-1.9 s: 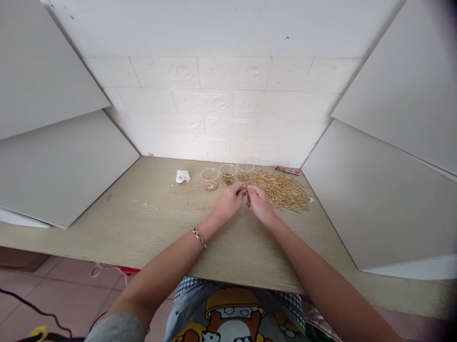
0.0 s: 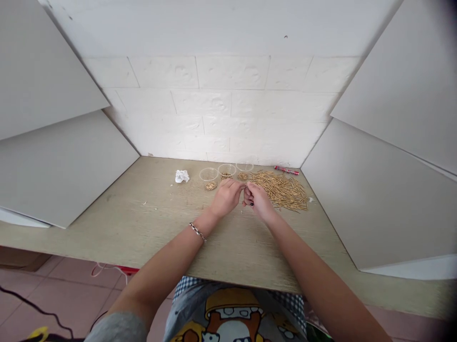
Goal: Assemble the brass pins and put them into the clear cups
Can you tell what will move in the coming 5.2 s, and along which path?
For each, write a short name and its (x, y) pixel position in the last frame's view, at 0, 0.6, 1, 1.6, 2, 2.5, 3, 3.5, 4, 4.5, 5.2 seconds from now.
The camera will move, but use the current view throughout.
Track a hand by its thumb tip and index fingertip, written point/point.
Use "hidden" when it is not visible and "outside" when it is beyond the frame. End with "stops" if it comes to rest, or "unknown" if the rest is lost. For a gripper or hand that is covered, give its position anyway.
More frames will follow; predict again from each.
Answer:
right hand: (246, 181)/(249, 193) (247, 185)/(245, 187) (247, 189)/(244, 190) (247, 188)/(246, 191) (247, 188)/(246, 192) (248, 188)/(244, 191) (248, 186)/(244, 185) (248, 186)/(247, 186) (248, 187)/(247, 188) stops

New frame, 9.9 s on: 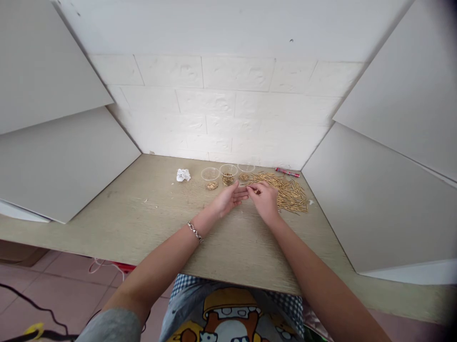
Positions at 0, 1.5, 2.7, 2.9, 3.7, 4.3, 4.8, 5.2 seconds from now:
left hand: (240, 181)/(250, 190) (244, 191)/(245, 190) (236, 190)/(240, 176) (236, 191)/(240, 177) (234, 193)/(240, 177) (235, 193)/(242, 178) (246, 195)/(249, 192) (247, 192)/(248, 191)
right hand: (249, 188)/(247, 189) (246, 185)/(247, 192) (247, 193)/(249, 202) (247, 194)/(248, 203) (247, 191)/(248, 199) (245, 191)/(246, 200) (252, 182)/(255, 195) (251, 182)/(254, 196)

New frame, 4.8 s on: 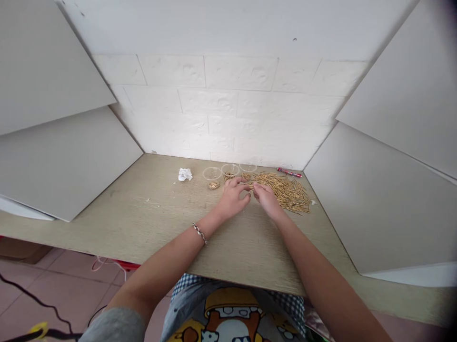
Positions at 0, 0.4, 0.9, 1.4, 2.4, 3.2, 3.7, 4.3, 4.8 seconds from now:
brass pin: (252, 187) (252, 188) (248, 187) (244, 186) (252, 187) (245, 190) (246, 186) (260, 165) (246, 174)
left hand: (248, 195)/(251, 192) (248, 192)/(250, 191) (244, 191)/(247, 189) (237, 189)/(246, 186) (249, 191)/(249, 190) (239, 185)/(245, 180) (241, 187)/(247, 183) (250, 189)/(251, 194) (258, 201)/(256, 203)
right hand: (254, 182)/(257, 195) (253, 182)/(255, 196) (249, 186)/(249, 194) (245, 190)/(245, 194) (253, 180)/(254, 192) (247, 193)/(247, 200) (246, 188)/(246, 197) (260, 164)/(259, 168) (244, 179)/(247, 170)

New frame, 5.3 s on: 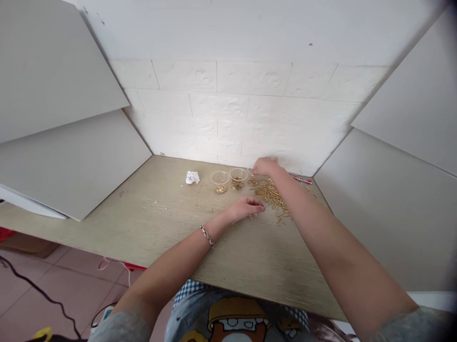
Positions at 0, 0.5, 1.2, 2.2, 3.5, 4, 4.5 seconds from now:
left hand: (267, 210)/(265, 211) (261, 198)/(263, 200) (256, 192)/(259, 189) (261, 195)/(260, 198) (260, 195)/(258, 198) (257, 197)/(257, 201) (254, 198)/(256, 202)
right hand: (255, 175)/(255, 173) (268, 186)/(267, 190) (261, 193)/(263, 193) (267, 191)/(267, 192) (264, 195)/(263, 197) stops

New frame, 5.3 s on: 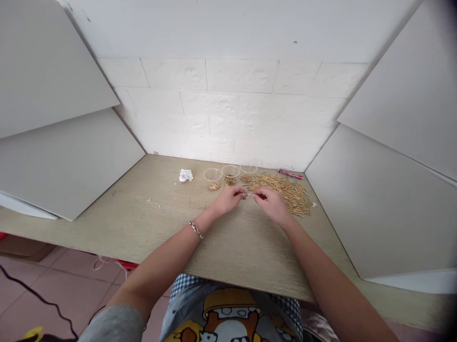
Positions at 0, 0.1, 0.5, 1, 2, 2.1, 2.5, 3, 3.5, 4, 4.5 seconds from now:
brass pin: (250, 194) (249, 194) (249, 193) (249, 192) (250, 194) (250, 194) (249, 194) (259, 189) hidden hidden hidden
left hand: (245, 195)/(247, 199) (244, 195)/(247, 198) (244, 194)/(246, 198) (243, 194)/(246, 197) (244, 196)/(247, 199) (244, 195)/(247, 199) (244, 196)/(248, 200) (249, 193)/(252, 187) (261, 212)/(265, 207) (255, 206)/(260, 214) (257, 197)/(262, 193)
right hand: (255, 196)/(251, 196) (254, 196)/(250, 196) (253, 195)/(250, 196) (254, 195)/(249, 195) (254, 197)/(250, 197) (254, 197)/(250, 197) (253, 197)/(249, 197) (263, 189)/(260, 190) (270, 182)/(276, 175) (279, 181)/(288, 166) (265, 193)/(267, 193)

